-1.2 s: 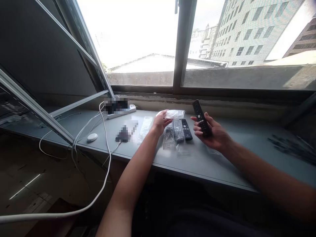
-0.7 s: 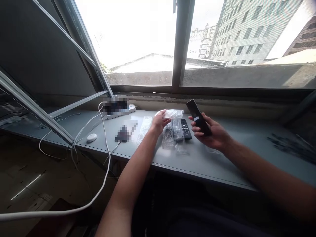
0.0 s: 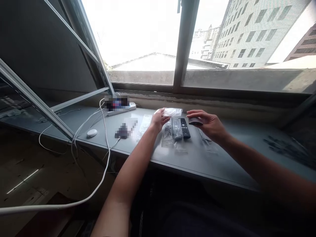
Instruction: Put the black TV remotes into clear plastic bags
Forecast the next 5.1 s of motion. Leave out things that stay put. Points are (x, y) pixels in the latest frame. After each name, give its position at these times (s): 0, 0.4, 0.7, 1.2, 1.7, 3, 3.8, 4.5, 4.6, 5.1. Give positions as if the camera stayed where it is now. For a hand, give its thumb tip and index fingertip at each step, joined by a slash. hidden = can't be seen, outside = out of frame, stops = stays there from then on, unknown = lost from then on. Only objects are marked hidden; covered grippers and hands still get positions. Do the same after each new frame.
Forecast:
black TV remote: (196, 120) (196, 127) (208, 119) (198, 119) (192, 121) (186, 120) (186, 116) (182, 115) (182, 114) (177, 118)
clear plastic bag: (170, 113) (170, 112) (170, 113) (171, 111) (168, 109) (171, 110) (180, 110) (173, 110) (174, 109) (170, 114)
left hand: (164, 109)/(166, 108) (167, 109)/(165, 108) (168, 109)/(165, 106) (169, 110)/(169, 110) (168, 106)/(167, 108) (176, 109)/(175, 109) (181, 111)/(180, 120) (189, 124)/(185, 130) (189, 120)/(185, 129) (173, 106)/(174, 111)
right hand: (189, 123)/(188, 118) (195, 125)/(191, 120) (197, 124)/(193, 118) (194, 123)/(195, 124) (192, 127)/(192, 124) (190, 124)/(190, 124) (191, 123)/(191, 120) (191, 123)/(192, 121) (191, 122)/(192, 121) (189, 127)/(185, 123)

